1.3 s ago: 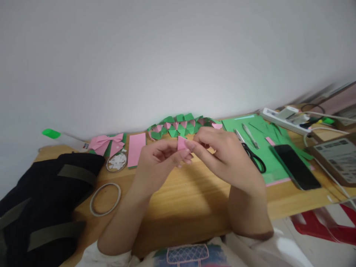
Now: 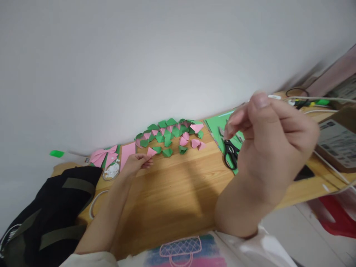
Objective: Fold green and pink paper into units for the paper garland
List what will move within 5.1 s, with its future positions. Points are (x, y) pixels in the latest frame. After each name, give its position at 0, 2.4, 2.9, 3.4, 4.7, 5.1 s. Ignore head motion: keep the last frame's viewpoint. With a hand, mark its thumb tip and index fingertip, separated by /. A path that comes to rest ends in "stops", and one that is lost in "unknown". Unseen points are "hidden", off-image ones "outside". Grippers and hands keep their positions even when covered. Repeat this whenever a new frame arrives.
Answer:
right hand: (253, 97)/(236, 132) (178, 123)/(171, 139) unknown

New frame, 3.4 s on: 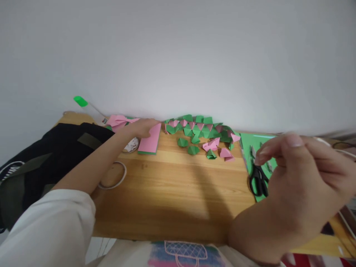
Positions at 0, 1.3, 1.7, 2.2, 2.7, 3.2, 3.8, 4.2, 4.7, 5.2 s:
pink rectangular paper sheet: (150, 138) (150, 138) (150, 138) (150, 138) (183, 164) (213, 178) (180, 170) (190, 163) (207, 151) (218, 152)
pink rectangular paper sheet: hidden hidden hidden hidden (179, 161) (206, 172) (178, 167) (153, 154) (150, 140) (150, 140)
left hand: (148, 132)/(162, 122) (149, 134)/(158, 124) (152, 135)/(158, 126) (156, 133)/(157, 126) (175, 136)/(182, 130) (185, 137)/(203, 129) (171, 138)/(165, 142) (163, 135)/(156, 135) (187, 129)/(188, 130) (205, 151)/(205, 165)
right hand: (283, 137)/(269, 160) (306, 143)/(297, 172) (313, 144)/(299, 174) (315, 144)/(297, 173) (206, 153)/(203, 151) (210, 157)/(207, 166) (188, 160)/(189, 169) (200, 160)/(195, 163) (203, 152)/(203, 162) (221, 148)/(220, 128)

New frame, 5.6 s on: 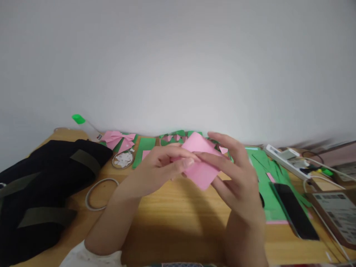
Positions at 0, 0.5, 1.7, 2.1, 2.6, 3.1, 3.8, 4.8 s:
pink rectangular paper sheet: (201, 161) (202, 149) (198, 162) (198, 167) (195, 165) stops
left hand: (193, 157)/(198, 162) (196, 155)/(198, 148) (197, 162)/(194, 169) (200, 166)/(201, 168) (196, 161)/(196, 164) (196, 160)/(197, 162) (195, 160)/(195, 166) (194, 163)/(197, 163)
right hand: (206, 167)/(197, 156) (202, 158)/(203, 151) (213, 158)/(209, 151) (225, 157)/(222, 154) (225, 157)/(221, 159) (220, 159)/(216, 165) stops

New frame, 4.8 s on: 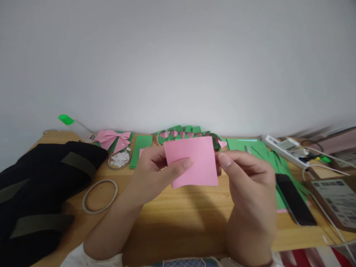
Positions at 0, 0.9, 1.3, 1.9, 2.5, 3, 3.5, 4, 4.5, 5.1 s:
pink rectangular paper sheet: (192, 162) (190, 159) (192, 156) (195, 155) (194, 150) (192, 179) (192, 179) (194, 180) (206, 171) (205, 173)
left hand: (191, 161)/(195, 162) (191, 156)/(188, 165) (190, 152)/(188, 153) (185, 146)/(180, 148) (175, 140)/(175, 142) (189, 161)/(192, 170) (185, 160)/(189, 169) (189, 163)/(194, 170) (168, 145)/(176, 147) (189, 166)/(194, 159)
right hand: (218, 156)/(216, 161) (208, 156)/(206, 158) (206, 156)/(206, 162) (209, 157)/(212, 167) (202, 163)/(205, 171) (199, 164)/(195, 165) (211, 164)/(211, 170) (202, 167)/(202, 172) (220, 154)/(223, 157) (218, 151)/(221, 155)

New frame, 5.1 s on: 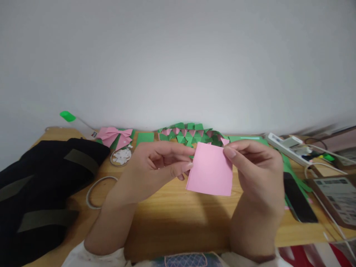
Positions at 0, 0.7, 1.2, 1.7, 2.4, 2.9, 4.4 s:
pink rectangular paper sheet: (211, 170) (202, 166) (207, 180) (219, 200) (211, 190) (209, 187) (208, 182)
left hand: (194, 163)/(200, 156) (192, 152)/(187, 167) (190, 150)/(187, 163) (185, 165)/(214, 178) (201, 166)/(207, 171) (202, 172)/(212, 160) (204, 169)/(208, 157)
right hand: (223, 148)/(227, 152) (237, 148)/(213, 151) (213, 157)/(207, 153) (227, 163)/(219, 170) (214, 153)/(210, 140) (209, 154)/(206, 146) (221, 144)/(215, 146)

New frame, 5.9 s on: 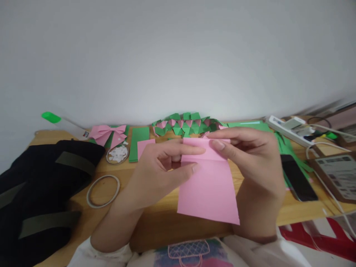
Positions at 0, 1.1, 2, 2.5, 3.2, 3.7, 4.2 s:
pink rectangular paper sheet: (207, 181) (208, 182) (209, 182) (209, 176) (209, 176) (202, 176) (202, 172)
left hand: (201, 166)/(206, 153) (202, 166)/(209, 151) (203, 165)/(208, 150) (202, 165)/(208, 148) (199, 155)/(210, 153) (200, 149)/(185, 148) (195, 151)/(197, 148)
right hand: (209, 141)/(207, 137) (211, 145)/(212, 138) (211, 146)/(212, 137) (207, 142)/(207, 138) (209, 139)/(211, 143) (203, 146)/(205, 153) (203, 154)/(206, 163)

